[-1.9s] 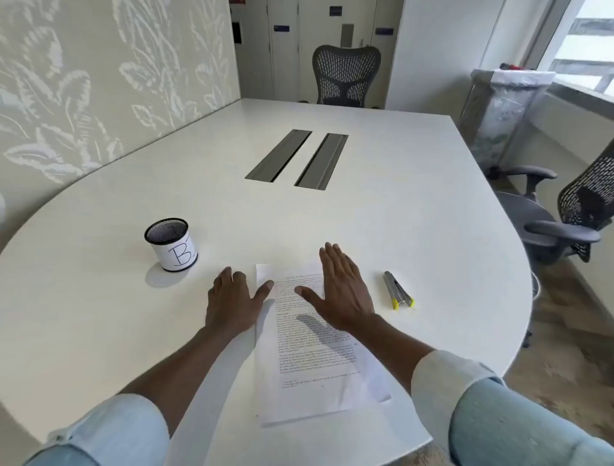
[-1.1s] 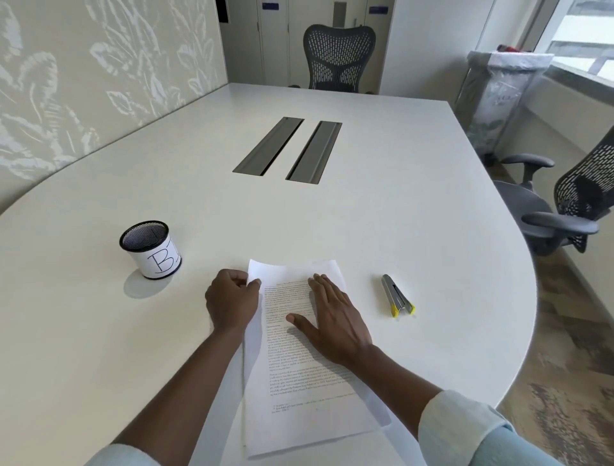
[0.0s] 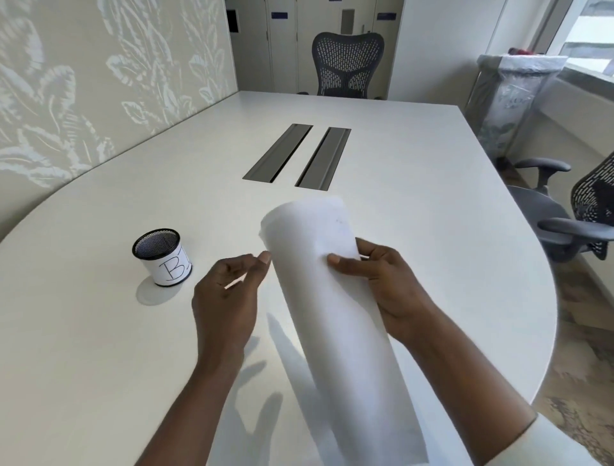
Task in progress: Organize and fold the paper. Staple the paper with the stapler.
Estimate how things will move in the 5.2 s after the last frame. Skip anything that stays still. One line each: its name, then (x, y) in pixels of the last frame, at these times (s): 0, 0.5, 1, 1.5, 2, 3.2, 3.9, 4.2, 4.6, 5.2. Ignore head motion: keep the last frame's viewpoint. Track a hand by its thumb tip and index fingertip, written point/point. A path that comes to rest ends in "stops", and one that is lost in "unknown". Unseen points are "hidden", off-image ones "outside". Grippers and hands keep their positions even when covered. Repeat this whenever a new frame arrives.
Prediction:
stack of printed white paper: (341, 327) (314, 338) (330, 393) (335, 388) (335, 385) (335, 396) (339, 389) stops
small silver and yellow stapler: (409, 305) (409, 305) (409, 305) (409, 305) (409, 305) (353, 295) (316, 309) (315, 312) (314, 312) (319, 309)
left hand: (262, 253)/(258, 262) (266, 299)/(263, 293) (263, 343)/(243, 341) (303, 289)/(286, 277) (292, 297)/(285, 298) (293, 310)/(298, 307) (292, 308)/(295, 310) (293, 311)/(293, 312) (294, 309)/(297, 311) (295, 310)/(290, 317)
right hand: (329, 265)/(323, 254) (333, 277)/(329, 268) (333, 325)/(339, 311) (326, 324)/(327, 302) (330, 302)/(333, 284) (353, 280)/(344, 274) (311, 309)/(314, 302) (308, 311)/(310, 305) (306, 310)/(309, 307) (311, 306)/(312, 297)

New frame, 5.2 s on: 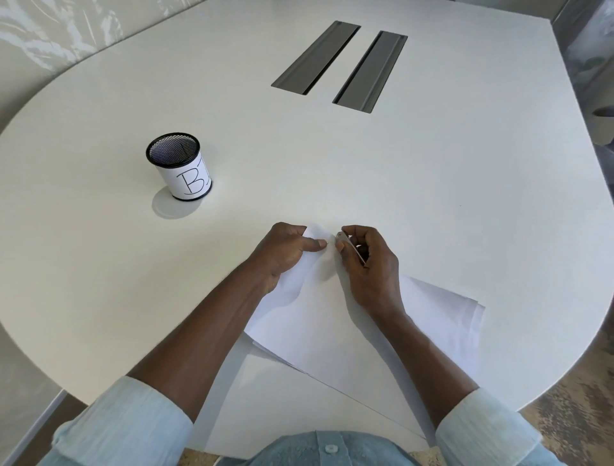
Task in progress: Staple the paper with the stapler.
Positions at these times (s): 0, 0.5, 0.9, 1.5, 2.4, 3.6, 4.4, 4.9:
small silver and yellow stapler: (351, 249) (347, 253) (344, 255) (349, 251) (338, 256) stops
left hand: (323, 246)/(315, 252) (322, 244)/(320, 251) (325, 245)/(315, 254) (323, 245)/(315, 252) (313, 249)/(314, 254) (313, 249)/(307, 262) (313, 246)/(311, 255) (316, 247)/(325, 248)
right hand: (343, 244)/(345, 235) (338, 251)/(342, 248) (337, 250)/(341, 247) (343, 247)/(346, 241) (330, 252)/(334, 251) (331, 252)/(335, 250) (332, 250)/(336, 249) (331, 247)/(336, 247)

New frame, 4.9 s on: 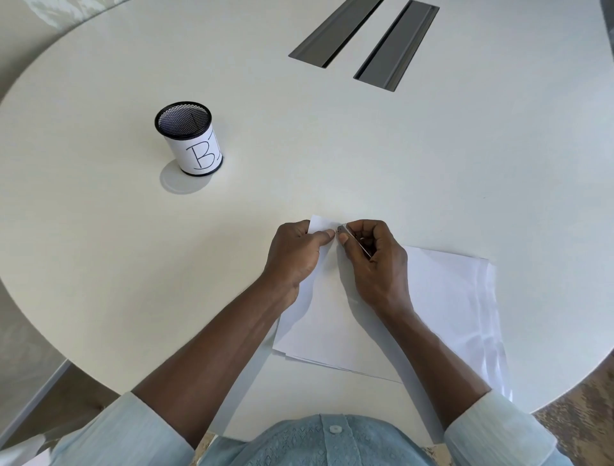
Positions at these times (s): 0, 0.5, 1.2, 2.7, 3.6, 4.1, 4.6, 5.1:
small silver and yellow stapler: (356, 241) (357, 245) (355, 238) (354, 245) (355, 246) (356, 249) (351, 251) (383, 238)
left hand: (329, 233)/(339, 235) (329, 233)/(335, 235) (328, 234)/(338, 236) (323, 228)/(318, 244) (322, 229)/(331, 238) (325, 230)/(327, 243) stops
right hand: (346, 234)/(351, 234) (360, 229)/(356, 225) (349, 233)/(350, 233) (343, 248)/(345, 239) (345, 244)/(345, 238) (341, 252)/(341, 238) (352, 245)/(336, 240) (371, 232)/(374, 215)

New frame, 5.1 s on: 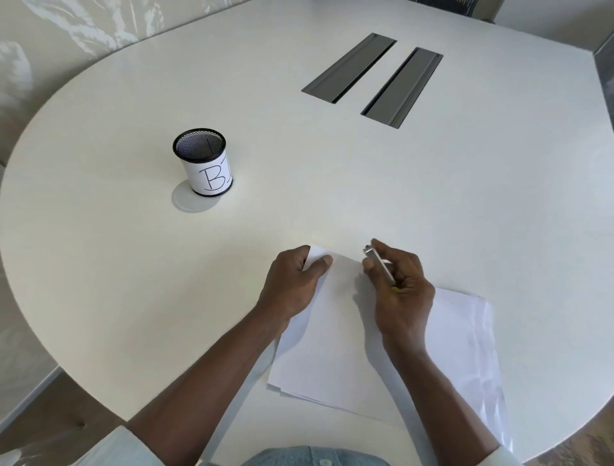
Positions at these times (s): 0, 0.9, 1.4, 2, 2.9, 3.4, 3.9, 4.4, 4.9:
stack of printed white paper: (379, 346) (412, 249) (359, 244) (390, 289) (397, 286) (397, 289) (398, 292) stops
small silver and yellow stapler: (381, 268) (450, 183) (356, 276) (364, 344) (360, 316) (357, 317) (359, 316) (362, 312) (360, 309)
left hand: (330, 253)/(324, 272) (309, 203)/(299, 206) (274, 212)/(339, 220) (319, 315)/(322, 304) (317, 309)/(321, 298) (318, 310)/(320, 302) (318, 313)/(318, 311) (317, 322)/(319, 322) (315, 315)/(322, 317)
right hand: (369, 262)/(373, 245) (444, 181)/(441, 163) (365, 260)/(359, 251) (358, 342)/(356, 320) (353, 322)/(345, 310) (349, 321)/(340, 307) (349, 322)/(342, 306) (351, 318)/(345, 302) (346, 318)/(340, 300)

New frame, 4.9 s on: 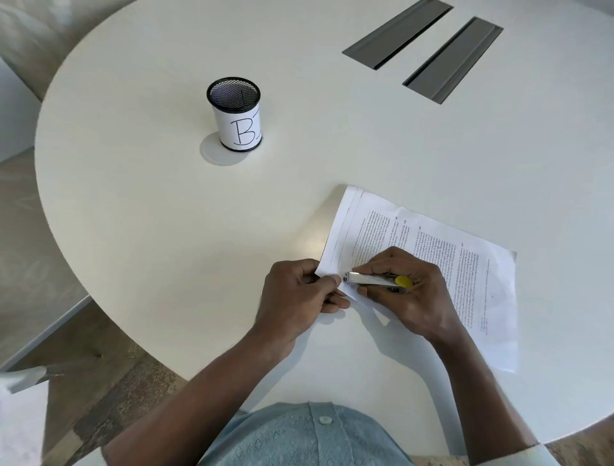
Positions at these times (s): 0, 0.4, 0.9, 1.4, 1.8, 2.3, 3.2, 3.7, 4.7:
stack of printed white paper: (424, 269) (422, 267) (417, 267) (417, 270) (423, 283) (424, 285) (423, 283) (430, 284) (405, 278)
small silver and yellow stapler: (377, 281) (377, 282) (375, 281) (373, 283) (371, 285) (370, 283) (365, 272) (379, 270) (535, 250)
left hand: (330, 280)/(337, 284) (331, 281)/(339, 285) (333, 283)/(343, 282) (334, 273)/(342, 285) (334, 275)/(341, 288) (335, 272)/(347, 282) (333, 270)/(343, 278) (339, 272)/(306, 298) (324, 249)/(333, 256)
right hand: (361, 287)/(359, 269) (362, 288)/(358, 271) (359, 289)/(357, 275) (359, 289)/(357, 277) (353, 292)/(354, 279) (354, 291)/(354, 278) (348, 279)/(352, 264) (362, 272)/(365, 260) (513, 250)/(526, 246)

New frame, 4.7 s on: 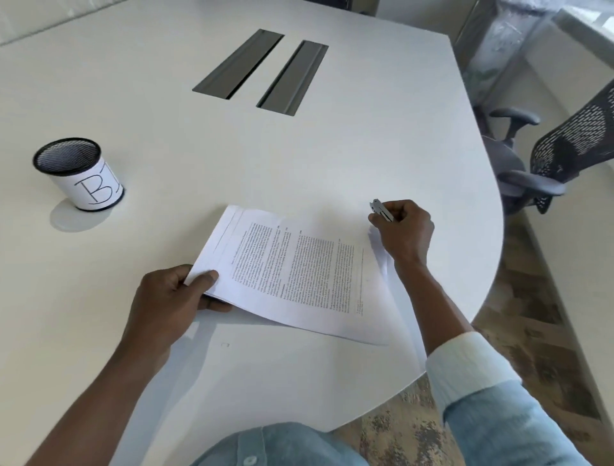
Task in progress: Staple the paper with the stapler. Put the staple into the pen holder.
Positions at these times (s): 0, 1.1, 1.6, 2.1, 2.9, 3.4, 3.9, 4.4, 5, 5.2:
stack of printed white paper: (293, 272) (287, 273) (283, 272) (281, 271) (286, 271) (252, 285) (247, 283) (257, 282) (278, 276) (266, 279)
small silver and yellow stapler: (383, 211) (374, 222) stops
tiny metal staple: (225, 344) (225, 344) (225, 344) (224, 347) (210, 274) (73, 136) hidden hidden hidden hidden
left hand: (210, 274)/(221, 278) (201, 269)/(202, 284) (194, 273)/(190, 292) (192, 270)/(180, 294) (192, 275)/(187, 297) (185, 285)/(166, 307) (185, 282)/(158, 305) (186, 282)/(174, 304) (188, 260)/(162, 279) (163, 228)/(145, 253)
right hand: (373, 217)/(380, 210) (308, 234)/(315, 226) (234, 343)/(236, 340) (233, 339)/(240, 345) (220, 271)/(220, 280) (82, 127)/(92, 147) (81, 134)/(85, 142) (165, 157)/(158, 157) (257, 210)/(262, 194) (271, 225)/(269, 199)

